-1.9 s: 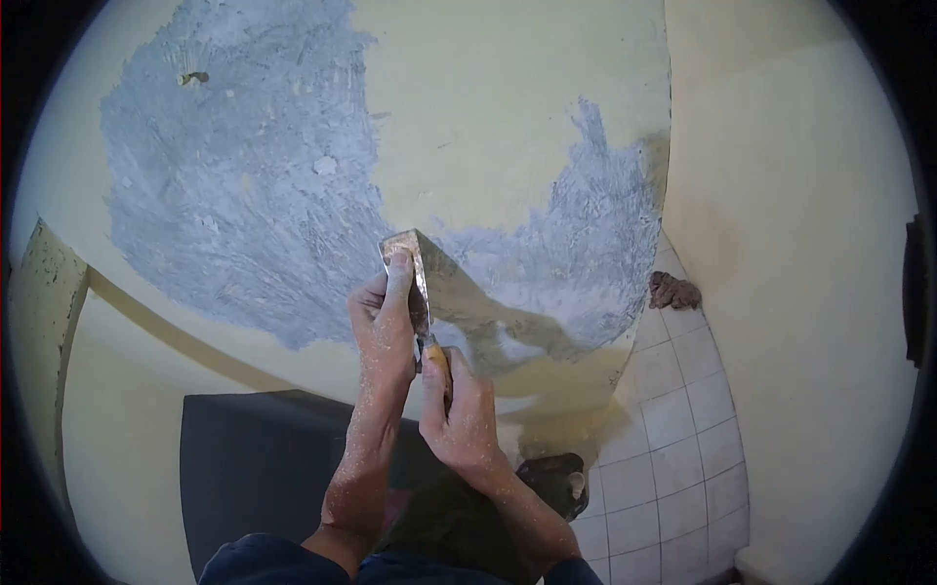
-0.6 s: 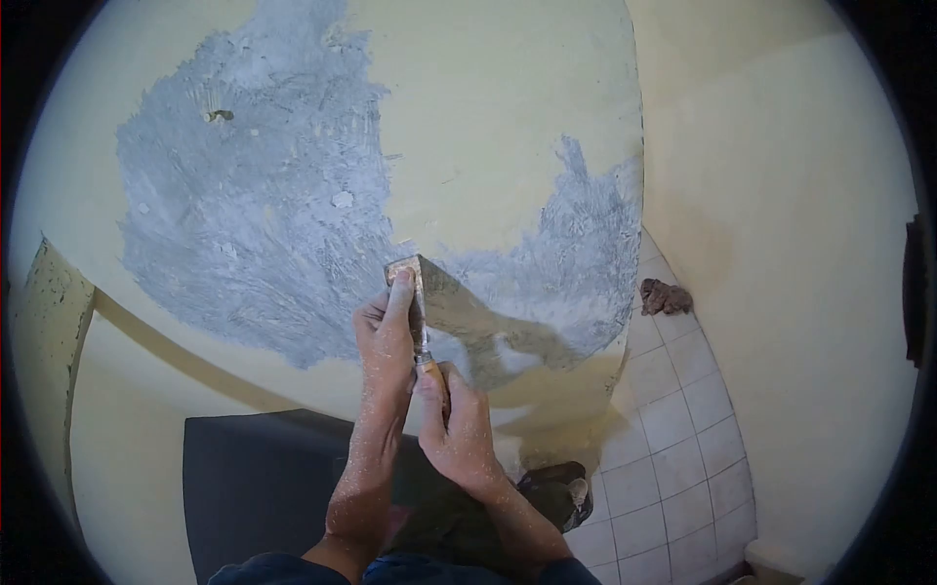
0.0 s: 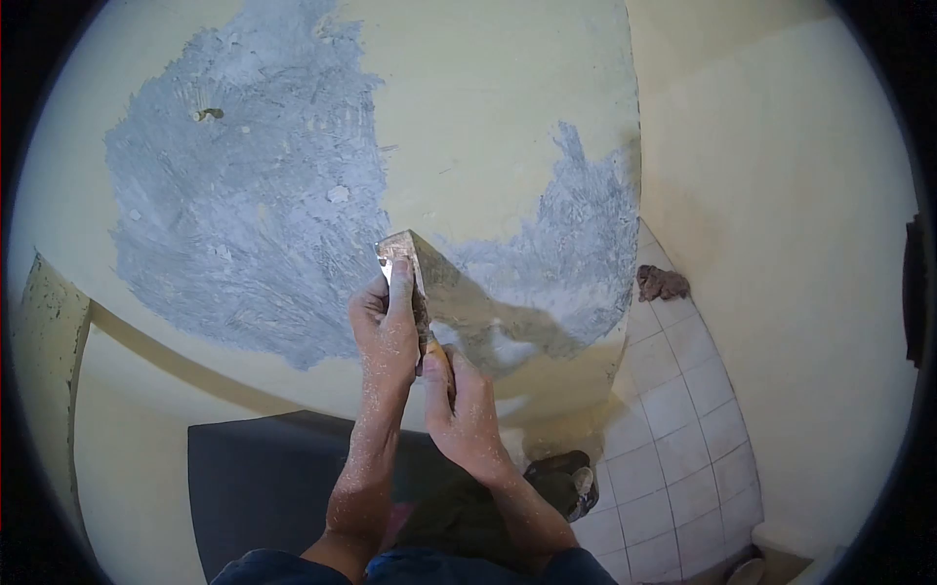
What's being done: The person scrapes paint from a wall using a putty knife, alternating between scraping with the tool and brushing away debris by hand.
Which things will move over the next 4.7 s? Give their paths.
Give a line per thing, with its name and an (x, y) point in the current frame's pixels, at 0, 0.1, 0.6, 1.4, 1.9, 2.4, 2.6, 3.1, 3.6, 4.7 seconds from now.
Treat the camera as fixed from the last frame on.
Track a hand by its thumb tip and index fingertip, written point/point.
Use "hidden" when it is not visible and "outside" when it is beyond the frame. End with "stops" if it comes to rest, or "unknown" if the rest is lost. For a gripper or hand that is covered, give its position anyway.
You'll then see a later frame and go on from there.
metal putty knife with yellow handle: (419, 310) (419, 314) (418, 324) (415, 313) (408, 298) (404, 289) (401, 290) (390, 282) (393, 287) (381, 247)
left hand: (400, 260)/(424, 296) (401, 257)/(422, 295) (400, 272)/(418, 310) (395, 266)/(415, 310) (387, 244)/(411, 282) (386, 236)/(409, 273) (383, 231)/(404, 272) (370, 215)/(388, 266) (380, 215)/(394, 266) (367, 168)/(387, 221)
right hand: (429, 356)/(428, 366) (429, 354)/(427, 364) (426, 367)/(419, 380) (422, 362)/(422, 369) (420, 350)/(416, 355) (412, 341)/(405, 352) (411, 341)/(402, 354) (401, 333)/(391, 342) (398, 340)/(388, 348) (382, 307)/(364, 337)

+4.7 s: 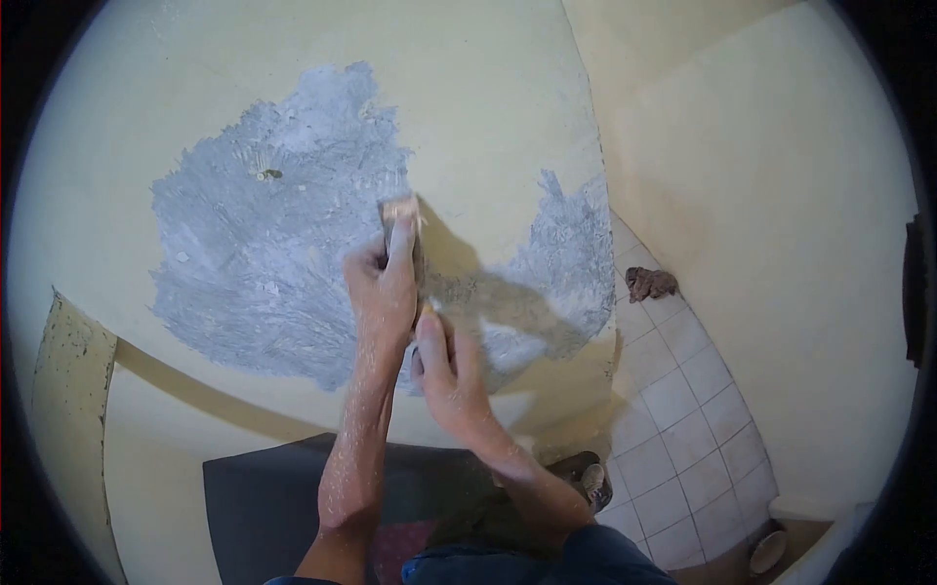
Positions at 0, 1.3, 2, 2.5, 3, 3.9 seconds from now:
metal putty knife with yellow handle: (419, 275) (453, 323) (645, 386) (495, 329) (486, 312) (450, 325)
left hand: (403, 217)/(420, 255) (441, 281)/(451, 315) (451, 322)/(478, 283) (395, 197)/(429, 163) (335, 149)/(356, 111) (349, 180)/(360, 129)
right hand: (425, 319)/(410, 344) (469, 361)/(454, 369) (622, 414)/(623, 402) (494, 373)/(499, 334) (483, 351)/(483, 307) (445, 355)/(449, 307)

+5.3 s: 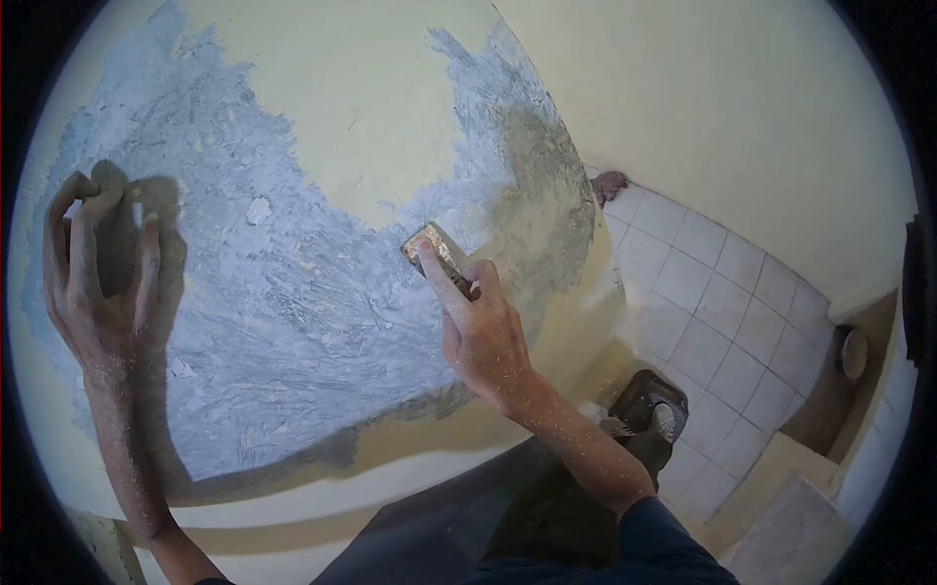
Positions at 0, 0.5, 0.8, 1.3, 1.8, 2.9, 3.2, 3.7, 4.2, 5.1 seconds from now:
metal putty knife with yellow handle: (451, 271) (442, 256) (443, 250) (432, 243) (432, 260) (626, 359) (644, 367) (537, 326) (444, 294) (438, 294)
left hand: (129, 222)/(110, 189) (141, 240)/(119, 209) (145, 235)/(119, 231) (135, 236)/(121, 249) (143, 243)/(125, 248) (572, 346)/(579, 343) (596, 327)/(585, 327) (527, 284)/(531, 312) (420, 248)/(439, 295) (408, 245)/(434, 293)
right hand: (453, 307)/(424, 249) (439, 288)/(410, 220) (445, 292)/(421, 215) (440, 288)/(408, 204) (434, 304)/(409, 222) (635, 378)/(565, 347) (636, 396)/(589, 336) (552, 371)/(555, 301) (467, 344)/(454, 359) (463, 352)/(451, 365)

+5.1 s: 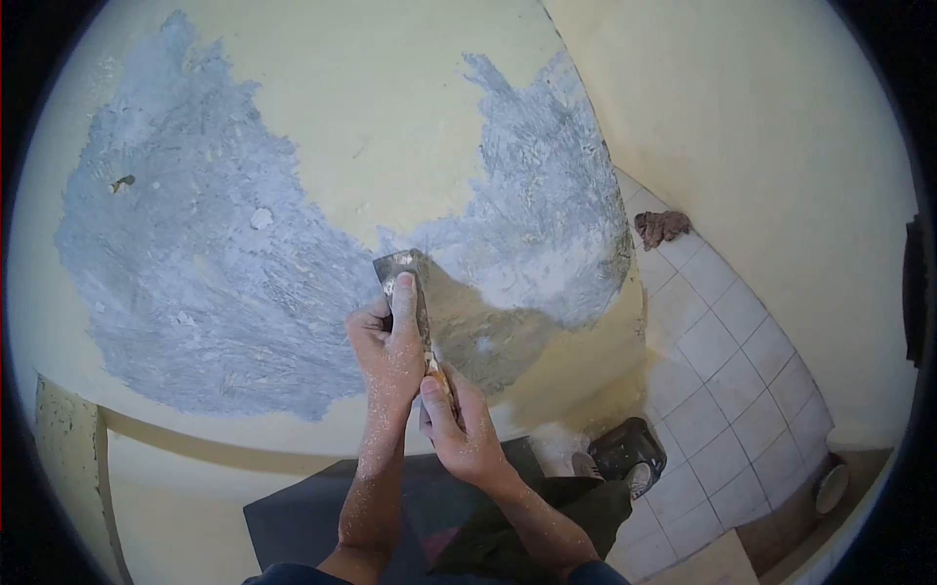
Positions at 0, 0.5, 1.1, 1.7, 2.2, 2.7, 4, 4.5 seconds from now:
metal putty knife with yellow handle: (419, 323) (417, 310) (413, 318) (407, 318) (406, 305) (398, 315) (383, 315) (410, 310)
left hand: (403, 270)/(415, 321) (398, 249)/(416, 308) (394, 263)/(409, 320) (392, 260)/(402, 316) (380, 248)/(395, 308) (375, 249)/(393, 311) (158, 142)/(144, 124) (184, 155)/(170, 155)
right hand: (423, 382)/(413, 386) (422, 363)/(412, 380) (416, 373)/(408, 392) (412, 368)/(401, 390) (409, 359)/(396, 373) (401, 361)/(398, 381) (405, 368)/(409, 319) (418, 363)/(411, 292)

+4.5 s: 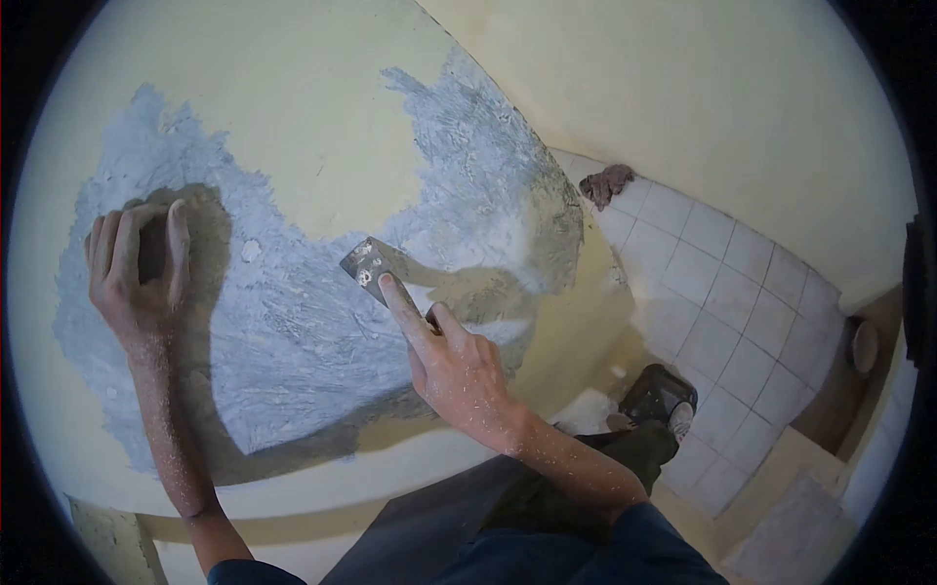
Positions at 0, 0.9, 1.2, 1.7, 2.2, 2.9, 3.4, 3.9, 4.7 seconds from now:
metal putty knife with yellow handle: (400, 297) (381, 292) (376, 299) (369, 298) (359, 280) (345, 259) (344, 270) (340, 281) (339, 289)
left hand: (172, 208)/(160, 210) (138, 242)/(128, 243) (127, 254)/(122, 249) (116, 257)/(111, 263) (120, 255)/(111, 266) (116, 247)/(106, 265) stops
right hand: (424, 346)/(396, 278) (403, 349)/(362, 277) (400, 355)/(359, 284) (386, 347)/(353, 269) (381, 342)/(340, 256) (373, 322)/(327, 235) (371, 331)/(325, 243) (363, 341)/(317, 254) (359, 343)/(318, 260)

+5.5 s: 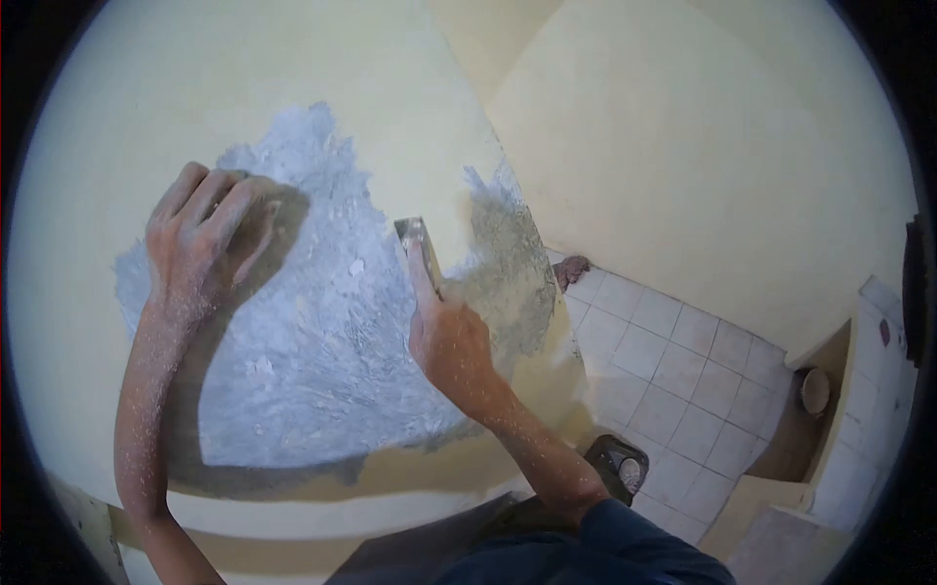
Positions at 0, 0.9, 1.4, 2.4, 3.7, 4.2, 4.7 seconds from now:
metal putty knife with yellow handle: (427, 271) (419, 276) (413, 296) (423, 282) (416, 277) (416, 260) (412, 241)
left hand: (262, 203)/(252, 195) (254, 231)/(243, 213) (245, 225)/(239, 216) (277, 252)/(293, 188) (272, 257)/(290, 187) (271, 261)/(289, 195) (272, 259)/(289, 195)
right hand: (424, 316)/(426, 247) (418, 318)/(414, 245) (412, 334)/(408, 263) (429, 323)/(418, 248) (421, 313)/(406, 240) (420, 307)/(408, 232) (417, 286)/(409, 207)

